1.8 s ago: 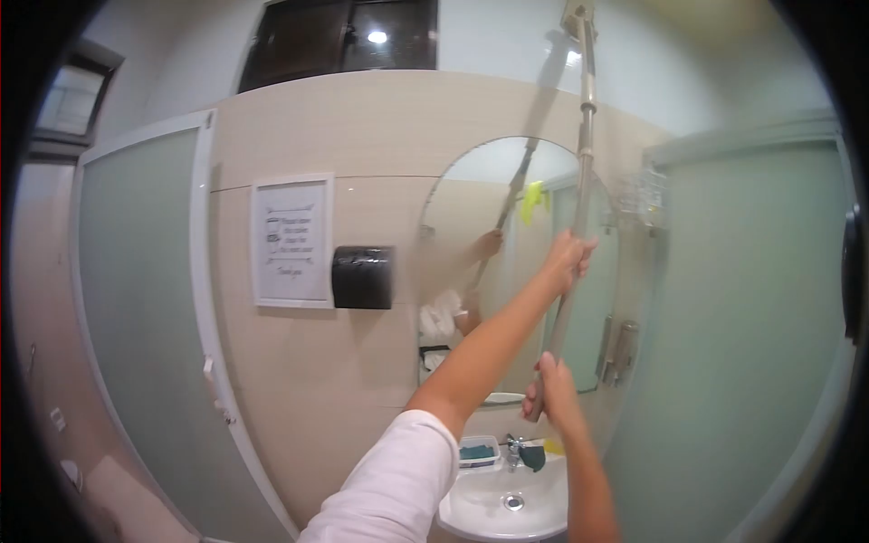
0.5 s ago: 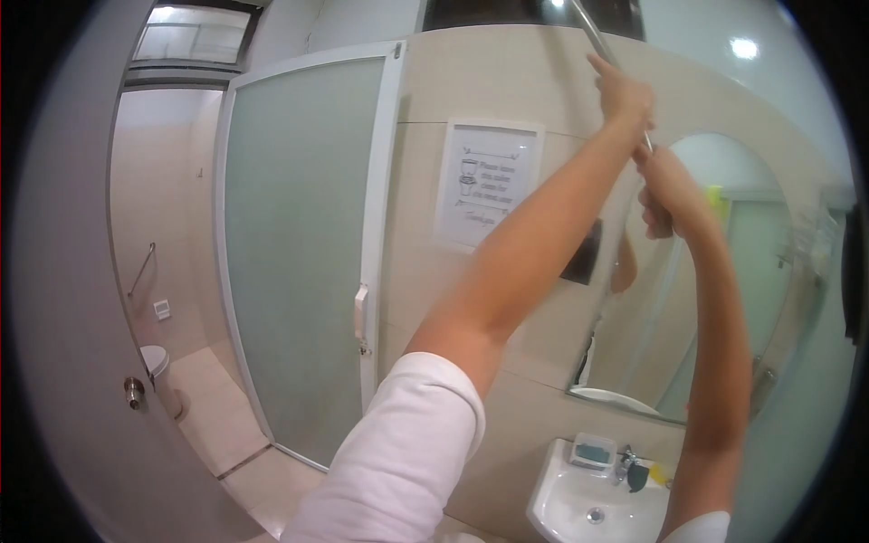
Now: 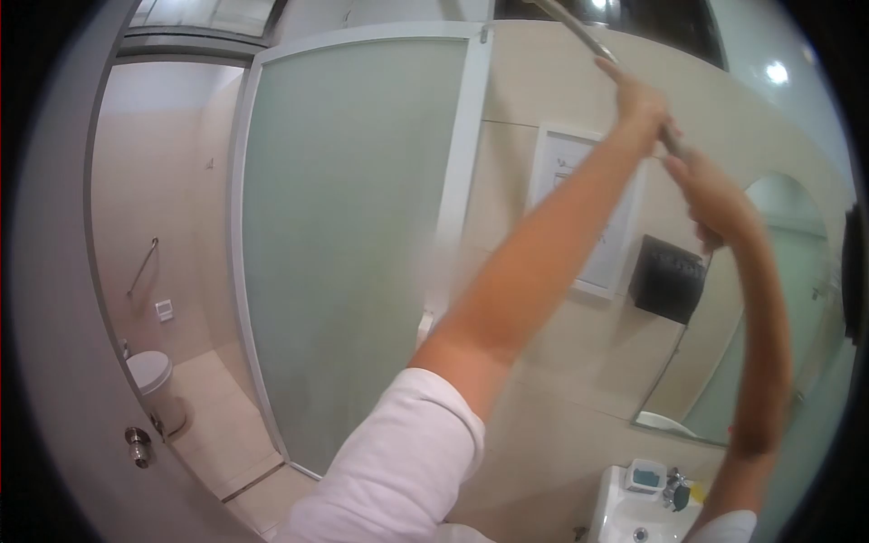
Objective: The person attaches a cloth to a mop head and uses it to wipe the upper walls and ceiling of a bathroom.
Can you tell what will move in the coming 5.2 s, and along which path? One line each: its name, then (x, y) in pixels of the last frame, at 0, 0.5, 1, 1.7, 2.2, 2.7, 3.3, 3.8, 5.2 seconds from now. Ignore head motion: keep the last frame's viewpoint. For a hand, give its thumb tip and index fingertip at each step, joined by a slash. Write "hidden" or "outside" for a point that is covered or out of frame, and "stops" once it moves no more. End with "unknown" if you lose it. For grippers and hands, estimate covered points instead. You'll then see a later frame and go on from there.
long-handled mop: (568, 20) (612, 65) (651, 90) (543, 91) (305, 139) (315, 145) (388, 30) (398, 40) outside
left hand: (649, 87)/(604, 66) (679, 117)/(642, 81) (730, 151)/(695, 114) (569, 172)/(562, 124) (324, 221)/(307, 172) (352, 209)/(319, 170) (331, 272)/(314, 240) (305, 398)/(302, 383) (169, 332)/(140, 307)
right hand: (675, 155)/(687, 173) (756, 237)/(762, 241) (798, 263)/(798, 275) (625, 310)/(620, 327) (308, 355)/(316, 361) (363, 370)/(378, 336) (431, 129)/(440, 114) (447, 177)/(451, 138) (391, 74)/(405, 55)

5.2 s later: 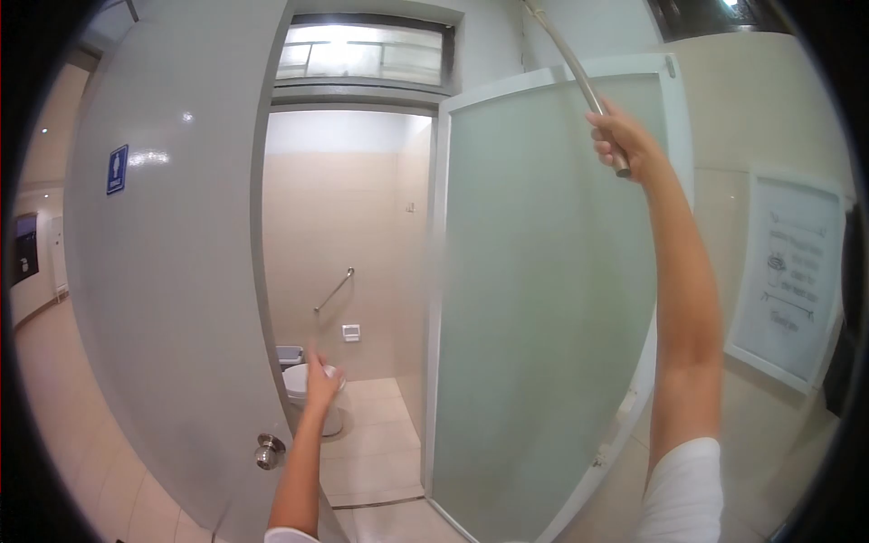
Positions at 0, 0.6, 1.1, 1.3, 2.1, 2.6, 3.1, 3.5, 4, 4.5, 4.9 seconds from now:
long-handled mop: (550, 27) (501, 95) (422, 128) (409, 140) (370, 149) (273, 156) (197, 134) (196, 102) (181, 127) (214, 76) (329, 79)
gray door with round knob: (170, 292) (162, 287) (49, 253) stops
left hand: (339, 369)/(312, 340) (298, 346)/(264, 343) (440, 171)/(399, 141) (418, 180)/(388, 147) (372, 200)/(352, 161) (286, 202)/(260, 170) (211, 166)/(197, 143) (210, 162)/(195, 145) (198, 186)/(183, 160) (245, 133)/(230, 112) (353, 153)/(330, 126)
right hand: (588, 120)/(597, 96) (507, 247)/(526, 200) (421, 317)/(432, 272) (411, 322)/(427, 275) (355, 330)/(366, 308) (284, 328)/(297, 303) (190, 262)/(208, 247) (196, 201)/(213, 187) (176, 239)/(189, 221) (215, 168)/(230, 150) (322, 184)/(335, 168)

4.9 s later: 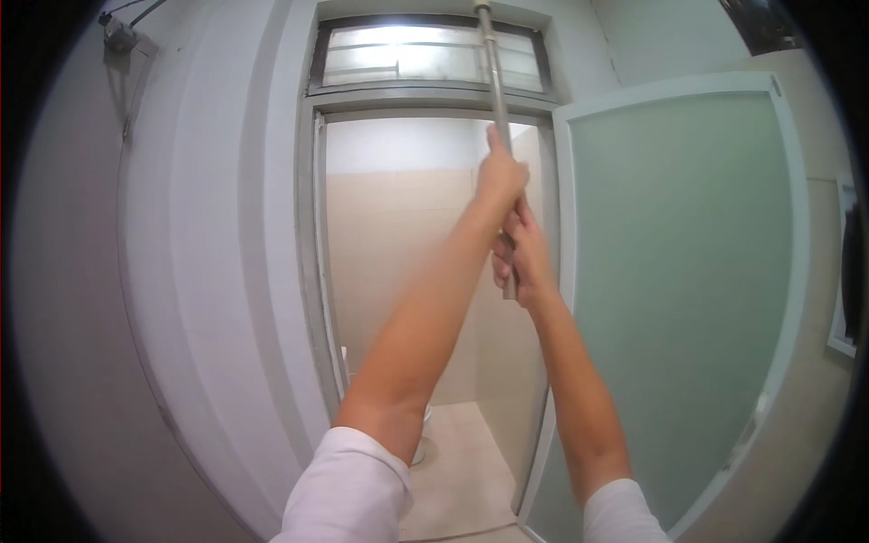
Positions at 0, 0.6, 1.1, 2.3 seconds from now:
long-handled mop: (493, 61) (512, 128) (369, 168) (613, 237)
left hand: (523, 164)/(483, 125) (530, 218)/(524, 233) (396, 271)/(390, 280) (603, 341)/(596, 347)
right hand: (507, 204)/(510, 182) (517, 290)/(521, 266) (408, 358)/(409, 332) (580, 417)/(574, 397)

